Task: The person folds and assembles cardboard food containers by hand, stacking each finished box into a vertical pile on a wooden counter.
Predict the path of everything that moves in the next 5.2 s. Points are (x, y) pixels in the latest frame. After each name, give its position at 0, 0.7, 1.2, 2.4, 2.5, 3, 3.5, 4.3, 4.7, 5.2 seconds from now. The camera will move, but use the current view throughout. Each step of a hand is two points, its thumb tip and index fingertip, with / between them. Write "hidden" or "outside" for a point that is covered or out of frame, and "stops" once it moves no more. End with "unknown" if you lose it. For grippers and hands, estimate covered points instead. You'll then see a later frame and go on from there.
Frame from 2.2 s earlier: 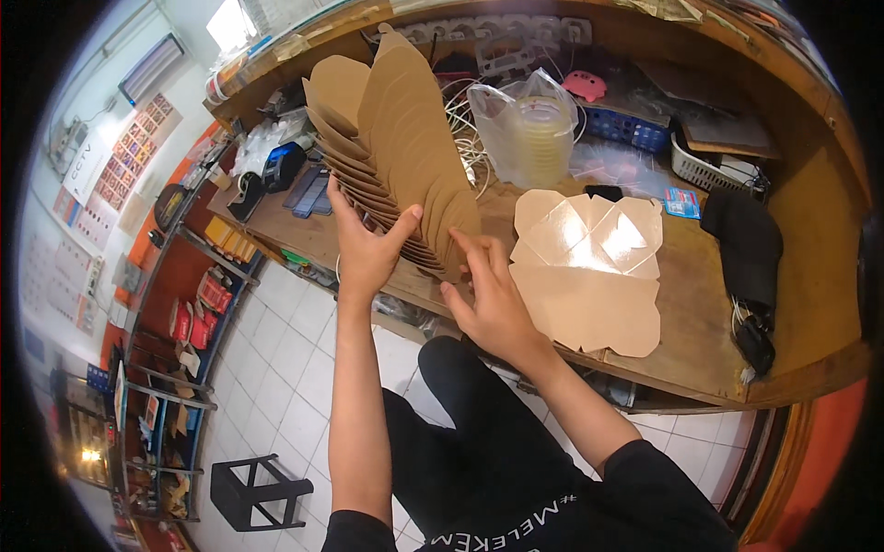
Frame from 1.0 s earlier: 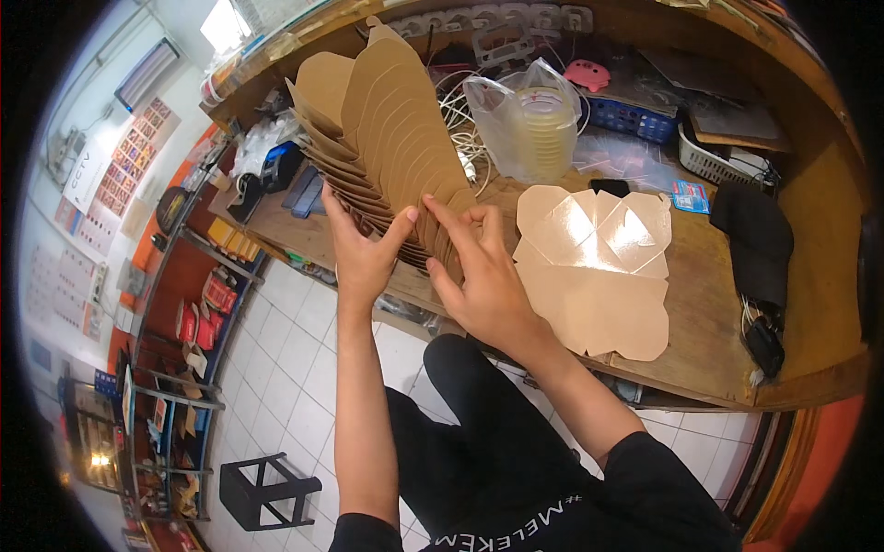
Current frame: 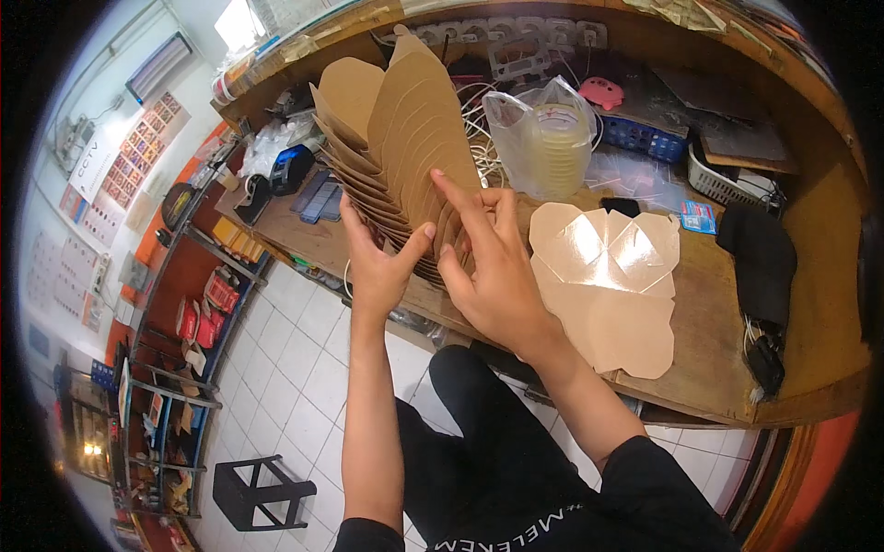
stack of nested brown cardboard boxes: (395, 155) (391, 152) (387, 154) (409, 162) (411, 187) stops
brown cardboard food box blank: (605, 288) (605, 288) (605, 288) (601, 285) (599, 287) (597, 267) (506, 424) (335, 468) (352, 448) (345, 440)
left hand: (432, 221)/(367, 170) (431, 224)/(362, 171) (431, 222)/(361, 171) (463, 234)/(341, 201) (461, 262)/(345, 229) (494, 364)/(474, 317) (430, 472)/(424, 450) (349, 500)/(325, 468) (377, 472)/(360, 441) (389, 468)/(380, 448)
right hand: (453, 247)/(440, 170) (441, 235)/(431, 156) (443, 222)/(426, 130) (538, 361)/(533, 315) (550, 360)/(550, 325) (624, 328)/(628, 319) (537, 352)/(545, 328) (417, 489)/(392, 486) (410, 480)/(406, 475) (388, 457)/(403, 445)

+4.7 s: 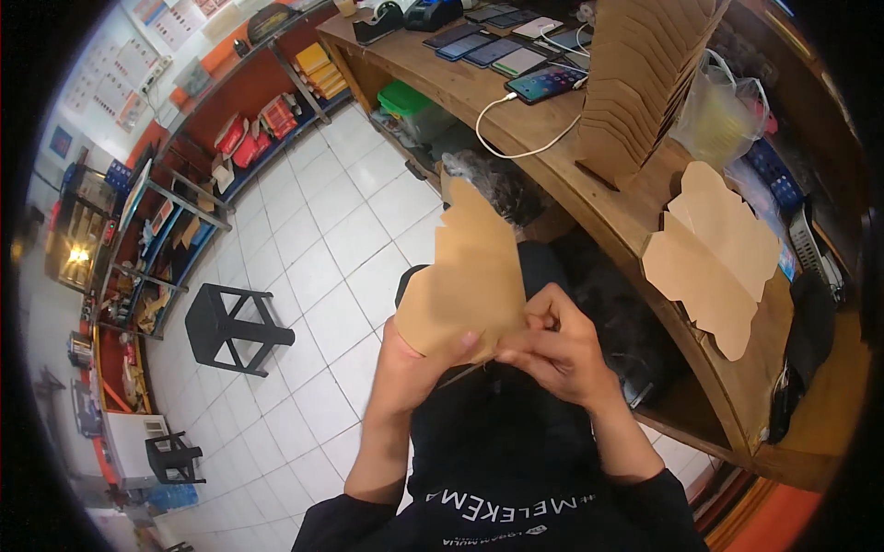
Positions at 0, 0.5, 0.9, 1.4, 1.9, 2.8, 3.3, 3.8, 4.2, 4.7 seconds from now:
brown cardboard food box blank: (467, 283) (468, 266) (465, 256) (439, 295) (442, 279) (396, 292) (389, 311) (383, 292) (385, 303) (355, 314)
left hand: (475, 327)/(459, 282) (507, 324)/(502, 295) (502, 323)/(499, 307) (313, 283)/(436, 259) (439, 350)/(449, 299) (381, 359)/(332, 318) (416, 324)/(413, 309) (430, 335)/(414, 307) (441, 344)/(433, 331) (374, 410)/(390, 328)
right hand: (500, 354)/(504, 344) (503, 312)/(528, 303) (498, 321)/(526, 299) (491, 362)/(475, 280) (456, 329)/(459, 269) (458, 348)/(434, 319) (432, 329)/(443, 326) (424, 323)/(446, 324) (442, 332)/(459, 290) (427, 360)/(404, 287)

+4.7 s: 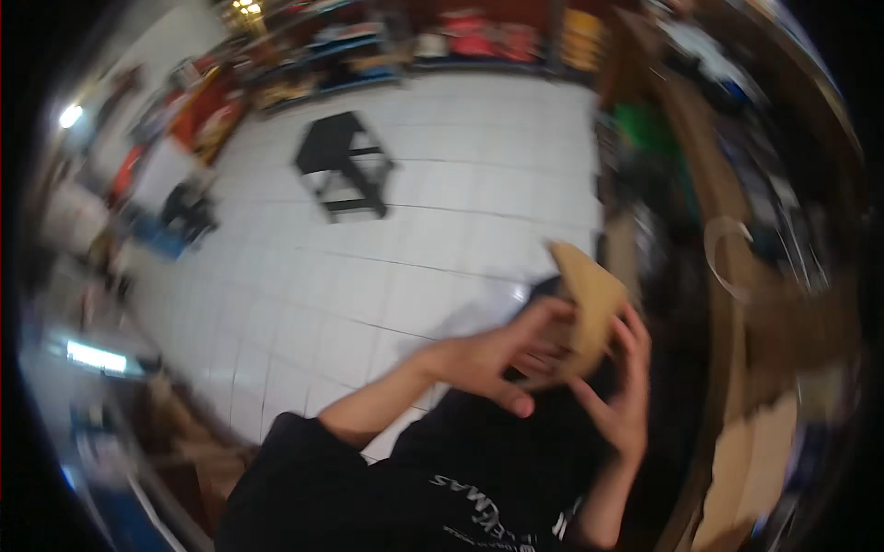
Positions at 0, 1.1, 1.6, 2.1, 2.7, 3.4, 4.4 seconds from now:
brown cardboard food box blank: (587, 306) (580, 341) (590, 370) (581, 401) (583, 402) (621, 346) (617, 370)
left hand: (536, 396)/(583, 335) (576, 382)/(578, 365) (575, 364)/(576, 337) (571, 394)/(572, 384) (575, 404)/(591, 380) (599, 372)/(606, 348) (590, 382)/(601, 344)
right hand: (573, 379)/(615, 313) (570, 381)/(585, 375) (618, 388)/(628, 380) (606, 417)/(614, 403) (597, 409)/(615, 370) (661, 373)/(659, 361) (653, 383)/(670, 366)

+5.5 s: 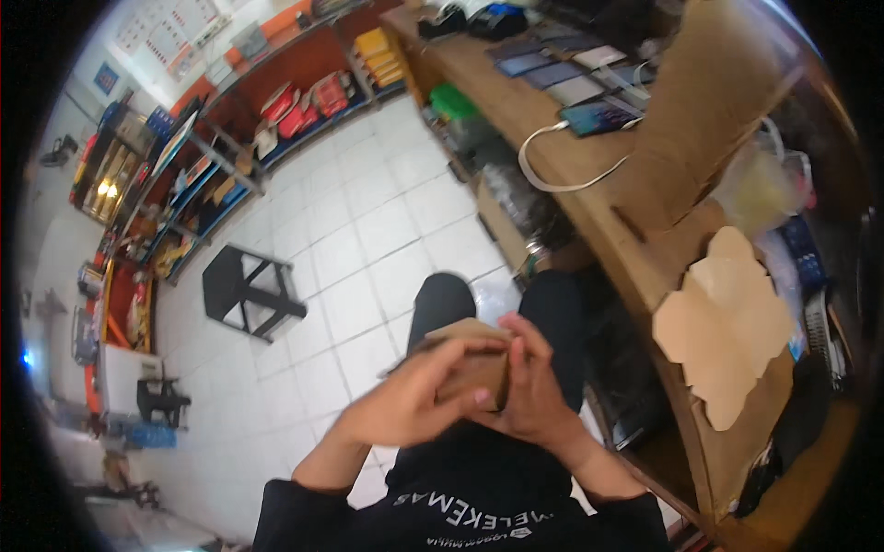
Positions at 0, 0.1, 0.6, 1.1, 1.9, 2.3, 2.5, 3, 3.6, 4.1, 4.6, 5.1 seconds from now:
brown cardboard food box blank: (470, 362) (478, 342) (584, 299) (658, 141) hidden (745, 14) (744, 16) (751, 24) (759, 26) (757, 18) (748, 27) (730, 22)
left hand: (490, 390)/(493, 340) (509, 414)/(507, 332) (561, 410)/(496, 130) (700, 353)/(545, 24) unknown
right hand: (463, 400)/(511, 331) (481, 382)/(550, 296) (527, 407)/(675, 228) (607, 322)/(765, 171) unknown

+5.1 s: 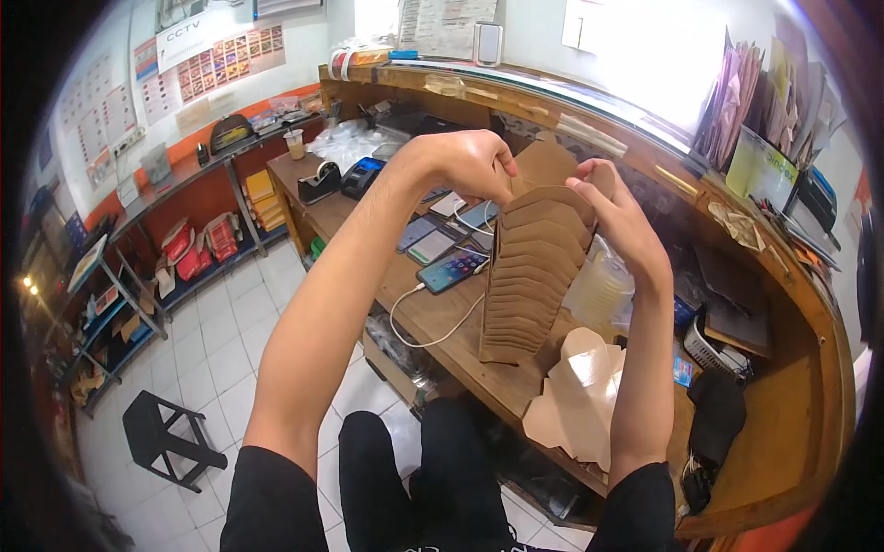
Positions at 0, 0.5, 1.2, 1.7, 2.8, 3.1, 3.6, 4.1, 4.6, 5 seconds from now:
stack of nested brown cardboard boxes: (536, 269) (538, 274) (537, 287) (543, 282) (540, 285) (532, 273) (538, 277) stops
brown cardboard food box blank: (547, 179) (554, 179) (549, 195) (563, 195) (573, 203) (565, 198) (583, 205) (575, 207) stops
brown cardboard food box blank: (577, 400) (577, 400) (577, 400) (577, 400) (577, 400) (577, 400) (577, 400) (594, 399) (601, 402) (618, 383)
left hand: (510, 199)/(510, 176) (517, 199)/(505, 192) (541, 252)/(511, 188) (515, 298)/(491, 229) (513, 348)/(493, 260) (505, 351)/(497, 278) (499, 349)/(498, 278) (357, 503)/(362, 489) outside outside/(394, 551)
right hand: (577, 171)/(583, 170) (581, 203)/(582, 189) (606, 193)/(577, 179) (639, 228)/(588, 191) (552, 318)/(585, 228) (531, 333)/(571, 238) (542, 354)/(590, 268) (549, 444)/(556, 425) (561, 426)/(568, 428) (603, 424)/(611, 421)

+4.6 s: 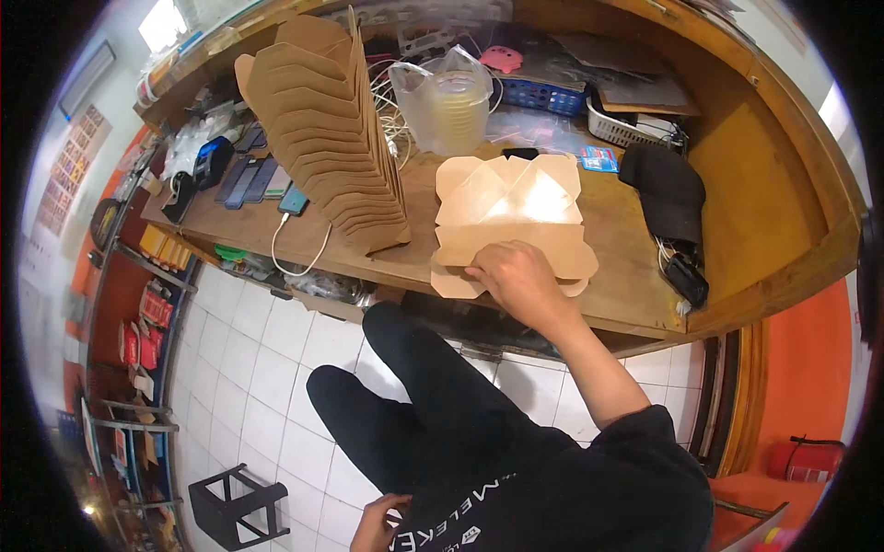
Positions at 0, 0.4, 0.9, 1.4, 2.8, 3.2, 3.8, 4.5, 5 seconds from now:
brown cardboard food box blank: (511, 224) (503, 190) (417, 381) (290, 368) (334, 378) (285, 386) (313, 426) (298, 393) (288, 390)
left hand: (403, 508)/(412, 499) (416, 494)/(418, 478) (354, 487)/(301, 452) (300, 453)/(293, 444) (291, 432)/(264, 430) (285, 423)/(282, 419) (309, 456)/(267, 448) (308, 422)/(305, 413) (311, 430)/(304, 423)
right hand: (473, 269)/(484, 268) (500, 244)/(505, 237) (427, 328)/(431, 302) (326, 439)/(298, 424) (336, 352)/(331, 332) (333, 383)/(313, 360) (339, 436)/(322, 429) (325, 413)/(332, 410) (328, 420)/(335, 414)

